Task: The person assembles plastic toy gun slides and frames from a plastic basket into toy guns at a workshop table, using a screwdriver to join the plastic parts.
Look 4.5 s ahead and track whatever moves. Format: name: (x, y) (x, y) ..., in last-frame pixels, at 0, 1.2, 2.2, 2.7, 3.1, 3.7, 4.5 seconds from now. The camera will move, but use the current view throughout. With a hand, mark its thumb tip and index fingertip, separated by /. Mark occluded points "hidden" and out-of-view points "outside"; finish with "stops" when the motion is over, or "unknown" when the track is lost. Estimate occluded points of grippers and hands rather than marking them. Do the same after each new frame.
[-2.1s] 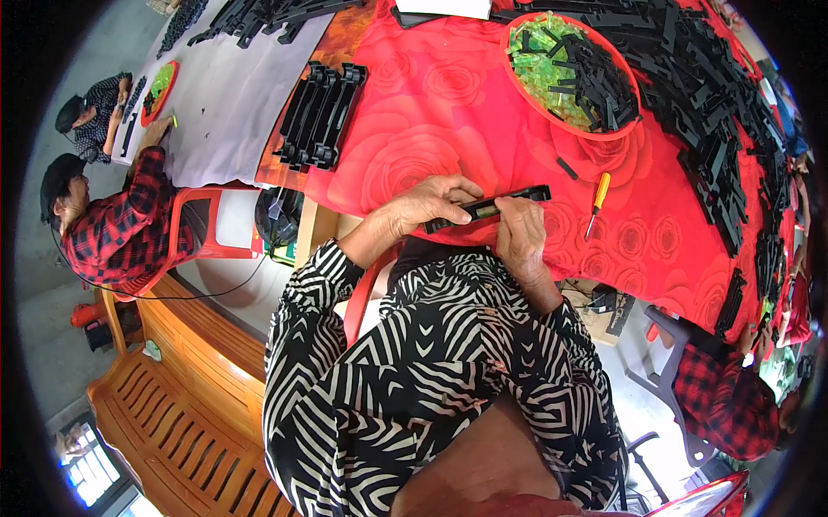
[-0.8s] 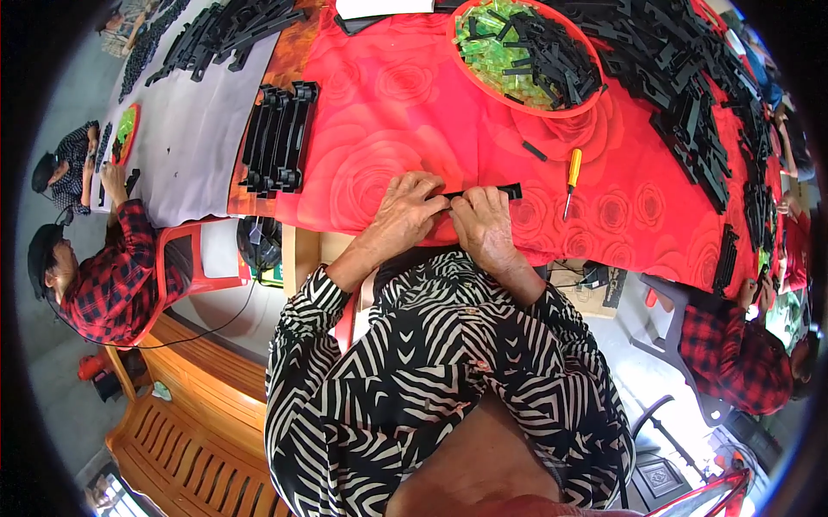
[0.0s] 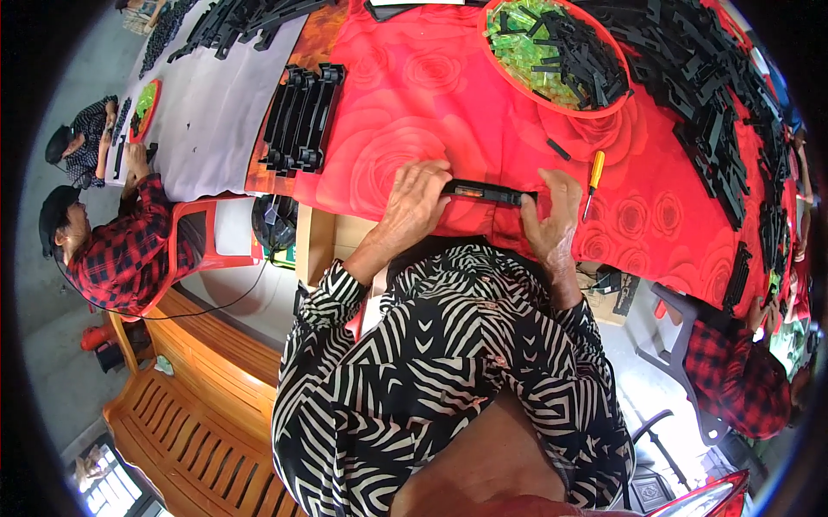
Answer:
small black plastic strip: (558, 149) (558, 149) (561, 147) (478, 206) (477, 216) (475, 211) (457, 195)
left hand: (443, 200)/(449, 178) (433, 204)/(432, 179) (433, 197)/(434, 169) (470, 216)/(468, 196) (463, 213)/(460, 211) (453, 209)/(451, 200) (440, 205)/(442, 195)
right hand: (529, 197)/(542, 170) (463, 219)/(458, 192) (565, 154)/(571, 147) (487, 218)/(491, 214) (487, 223)/(488, 212) (494, 228)/(491, 215) (480, 198)/(479, 190)

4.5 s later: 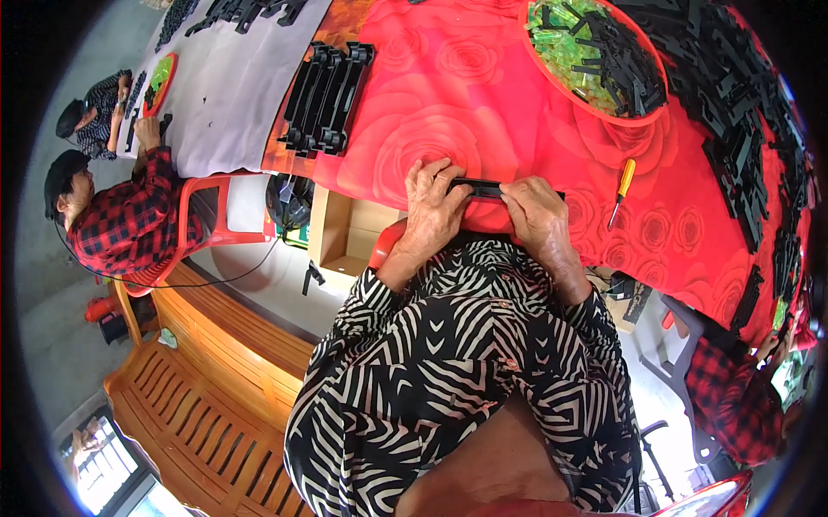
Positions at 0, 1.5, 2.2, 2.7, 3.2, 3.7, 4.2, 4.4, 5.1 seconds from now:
left hand: (465, 199)/(468, 189) (468, 204)/(478, 193) (469, 186)/(472, 173) (468, 187)/(473, 172) (458, 195)/(463, 180) (458, 198)/(464, 183) (453, 197)/(463, 183) (452, 198)/(460, 183) (477, 192)/(468, 177)
right hand: (508, 196)/(508, 188) (498, 189)/(509, 177) (493, 191)/(501, 171) (487, 189)/(493, 171) (482, 193)/(498, 176) (476, 201)/(492, 175) (472, 204)/(488, 177) (477, 201)/(492, 175) (527, 177)/(537, 173)

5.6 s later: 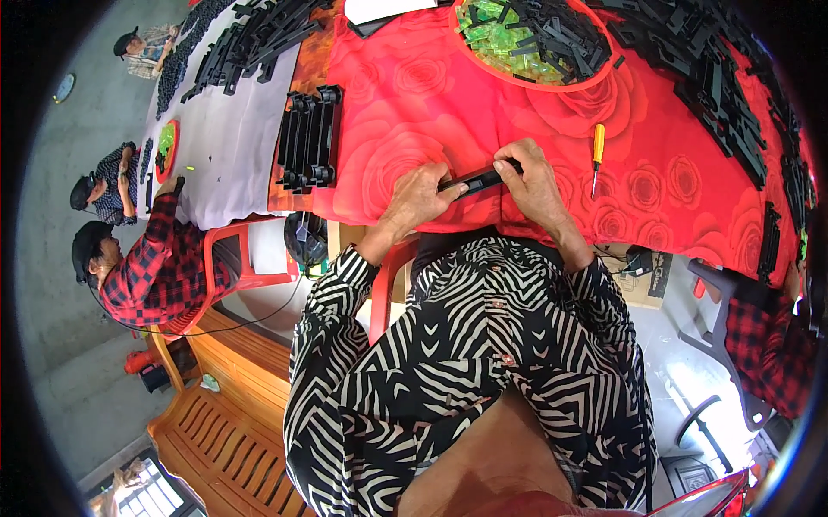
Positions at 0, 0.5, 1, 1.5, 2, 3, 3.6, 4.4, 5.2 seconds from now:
long black plastic frame: (474, 182) (468, 187) (469, 191) (466, 192) (457, 202) (463, 194) (446, 183) (320, 133) (323, 141)
left hand: (462, 190)/(445, 186) (473, 190)/(452, 189) (474, 191)/(459, 188) (472, 192)/(464, 189) (453, 183)/(461, 191) (450, 204)/(460, 191) (451, 199)/(430, 175) (341, 145)/(322, 143) (414, 201)/(400, 164)
right hand: (499, 164)/(503, 160) (485, 171)/(487, 169) (480, 178)/(483, 171) (478, 179)/(483, 171) (491, 173)/(494, 168) (493, 164)/(499, 160) (465, 152)/(470, 140) (491, 163)/(491, 156) (597, 83)/(604, 75)

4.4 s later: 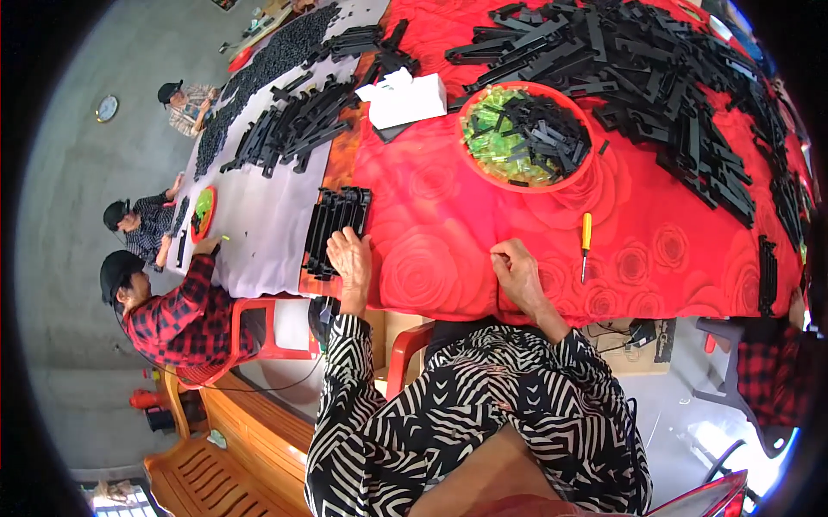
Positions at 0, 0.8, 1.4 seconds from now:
left hand: (368, 237)/(351, 234) (429, 291)/(418, 258) (427, 278)/(406, 252)
right hand: (496, 257)/(496, 251) (584, 174)/(589, 165) (603, 134)/(605, 117)

